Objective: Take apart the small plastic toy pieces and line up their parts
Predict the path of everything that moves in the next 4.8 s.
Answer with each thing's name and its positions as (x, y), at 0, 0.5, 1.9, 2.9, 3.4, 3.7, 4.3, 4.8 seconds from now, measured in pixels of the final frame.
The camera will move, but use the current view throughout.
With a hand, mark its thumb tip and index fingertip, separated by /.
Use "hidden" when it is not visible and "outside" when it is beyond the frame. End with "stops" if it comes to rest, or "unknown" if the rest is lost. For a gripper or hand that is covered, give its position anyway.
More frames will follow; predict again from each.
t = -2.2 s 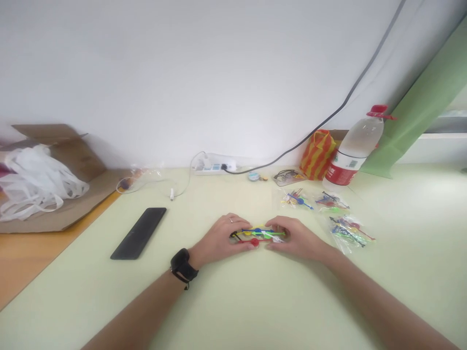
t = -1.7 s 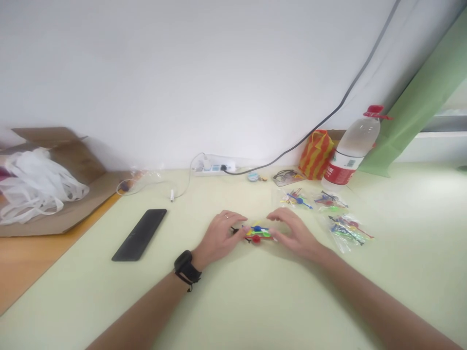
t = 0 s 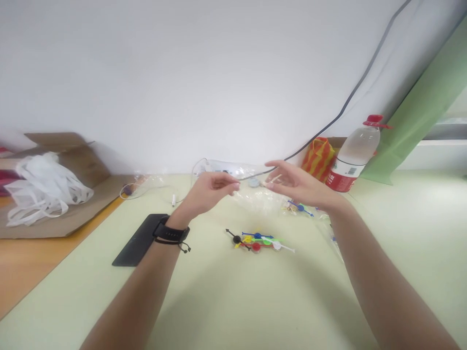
small clear plastic bag: (257, 199) (250, 197) (249, 191) (249, 191) (250, 192) (248, 192) (246, 190) (256, 200)
left hand: (240, 185)/(240, 188) (233, 195)/(234, 192) (234, 178)/(237, 175) (237, 178)/(240, 181) (237, 183)/(241, 185) (233, 182)/(237, 185) (236, 176)/(246, 178) (269, 230)/(270, 185)
right hand: (269, 187)/(264, 171) (269, 195)/(262, 183) (264, 181)/(249, 189) (275, 185)/(245, 186) (278, 186)/(246, 184) (279, 182)/(245, 186) (288, 195)/(240, 184) (278, 168)/(238, 193)

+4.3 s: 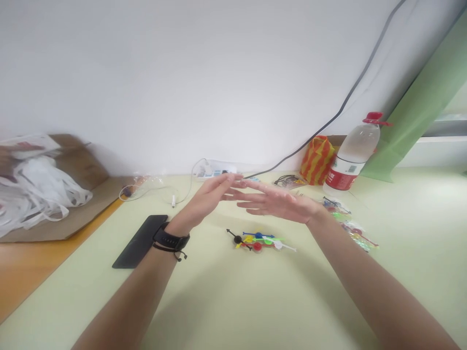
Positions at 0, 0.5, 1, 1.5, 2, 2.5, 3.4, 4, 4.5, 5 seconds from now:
black plastic toy piece: (238, 239) (238, 239) (238, 239) (238, 239) (238, 239) (238, 239) (237, 239) (247, 210) (257, 199) (253, 205)
small clear plastic bag: (247, 190) (256, 199) (257, 199) (256, 197) (235, 190) (224, 192) (226, 198) (228, 201) (238, 207) (241, 210)
left hand: (236, 176)/(246, 177) (270, 230)/(271, 184) (261, 222)/(267, 190) (247, 213)/(249, 179) (238, 205)/(232, 175) (231, 203)/(226, 177) (230, 207)/(228, 185) (228, 210)/(229, 188) (239, 217)/(249, 197) (242, 222)/(254, 202)
right hand: (289, 193)/(240, 183) (278, 167)/(238, 193) (260, 175)/(249, 199) (277, 173)/(274, 169) (290, 185)/(280, 179) (239, 231)/(244, 233) (247, 241)/(251, 243) (254, 209)/(255, 216) (262, 193)/(263, 201) (259, 199)/(258, 198)

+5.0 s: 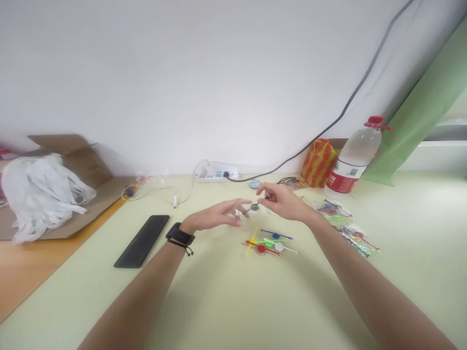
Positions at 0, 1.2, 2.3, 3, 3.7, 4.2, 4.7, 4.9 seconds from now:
black plastic toy piece: (255, 206) (250, 210) (228, 218) (234, 220) stops
blue plastic toy piece: (276, 235) (276, 235) (277, 209) (254, 201) (241, 209) stops
yellow plastic toy piece: (252, 241) (252, 241) (252, 241) (252, 241) (252, 241) (251, 237) (277, 186) (272, 185)
left hand: (243, 223)/(256, 204) (245, 226)/(257, 203) (238, 215)/(248, 199) (243, 217)/(255, 200) (240, 213)/(251, 196) stops
right hand: (261, 201)/(260, 200) (260, 201)/(257, 202) (276, 201)/(271, 200) (260, 191)/(261, 192) (273, 203)/(271, 208) (262, 229)/(257, 232) (286, 178)/(285, 181) (282, 177)/(282, 176)

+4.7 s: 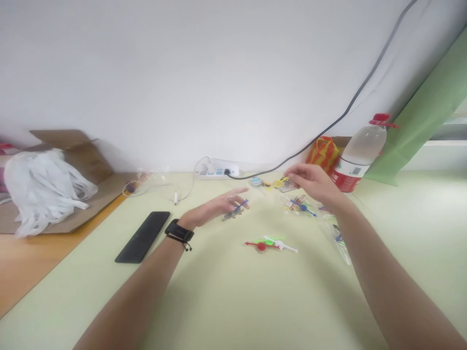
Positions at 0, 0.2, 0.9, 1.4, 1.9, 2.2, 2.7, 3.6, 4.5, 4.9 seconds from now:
blue plastic toy piece: (239, 208) (238, 209) (238, 211) (240, 216) (242, 211) (228, 200) (236, 205) (242, 211) (245, 213) (245, 214)
yellow plastic toy piece: (278, 184) (273, 183) (251, 201) (226, 222) (243, 230) (239, 202) (244, 218) hidden hidden hidden
white plastic toy piece: (279, 244) (279, 244) (279, 244) (279, 244) (279, 244) (279, 244) (279, 242) (277, 182) (260, 204) (260, 203)
small clear plastic bag: (243, 204) (244, 204) (245, 207) (242, 213) (250, 210) (232, 195) (241, 199) (245, 205) stops
left hand: (236, 208)/(249, 191) (237, 210)/(251, 193) (242, 214)/(254, 193) (244, 213)/(259, 196) (248, 221)/(254, 221) (239, 198)/(239, 198) (251, 213)/(248, 205) (256, 216)/(251, 208) (258, 219)/(254, 211) (258, 219)/(255, 212)
right hand: (287, 176)/(286, 179) (284, 174)/(283, 174) (260, 189)/(261, 188) (255, 204)/(254, 209) (267, 186)/(262, 184) (269, 228)/(269, 224) (274, 238)/(273, 238) (287, 172)/(286, 174) (272, 201)/(269, 208) (273, 199)/(272, 207)

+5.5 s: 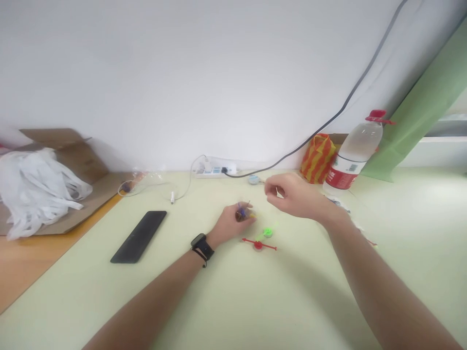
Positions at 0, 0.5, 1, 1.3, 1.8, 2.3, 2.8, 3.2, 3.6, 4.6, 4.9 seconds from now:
green plastic toy piece: (268, 232) (266, 230) (264, 181) (256, 194) (258, 198) (260, 198) (261, 200) (263, 200) (262, 197) (258, 206) (256, 214)
left hand: (256, 219)/(252, 208) (253, 213)/(249, 201) (257, 219)/(254, 209) (257, 221)/(254, 214) (256, 220)/(254, 215) (257, 221)/(251, 219) (257, 221)/(252, 218) (257, 221)/(252, 219) (257, 221)/(254, 218) (256, 222)/(250, 223) (257, 222)/(251, 222)
right hand: (275, 197)/(273, 203) (276, 229)/(271, 233) (269, 185)/(276, 185) (264, 198)/(261, 198) (266, 204)/(266, 206) (263, 203)/(260, 201) (264, 201)/(266, 208) (266, 203)/(267, 206) (263, 197)/(267, 205) (261, 207)/(264, 213) (258, 204)/(259, 212)

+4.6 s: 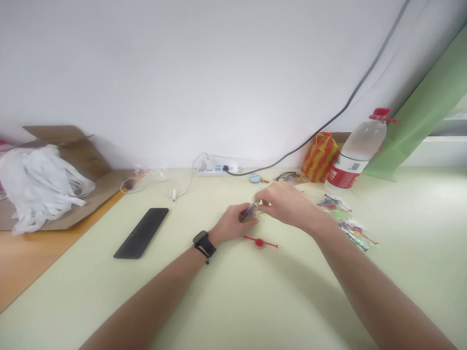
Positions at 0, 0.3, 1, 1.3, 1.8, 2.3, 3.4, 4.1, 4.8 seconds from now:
blue plastic toy piece: (248, 211) (248, 212) (247, 215) (248, 212) (240, 205) (242, 203) (244, 211) (245, 208) (246, 212)
green plastic toy piece: (260, 204) (258, 211) (257, 214) stops
red plastic toy piece: (260, 242) (260, 242) (260, 242) (260, 242) (260, 242) (256, 242) (260, 172) (257, 189) (261, 195)
left hand: (258, 220)/(252, 221) (258, 220)/(253, 220) (261, 224)/(260, 216) (261, 220)/(257, 217) (253, 211)/(249, 212) (252, 205)/(253, 207) (260, 220)/(255, 214) (258, 215)/(256, 208) (247, 197)/(259, 189)
right hand: (262, 205)/(265, 212) (259, 203)/(261, 210) (258, 223)/(249, 221) (261, 218)/(256, 218) (254, 214)/(256, 218) (267, 246)/(267, 245) (255, 179)/(261, 180) (261, 187)/(258, 195) (265, 190)/(263, 199)

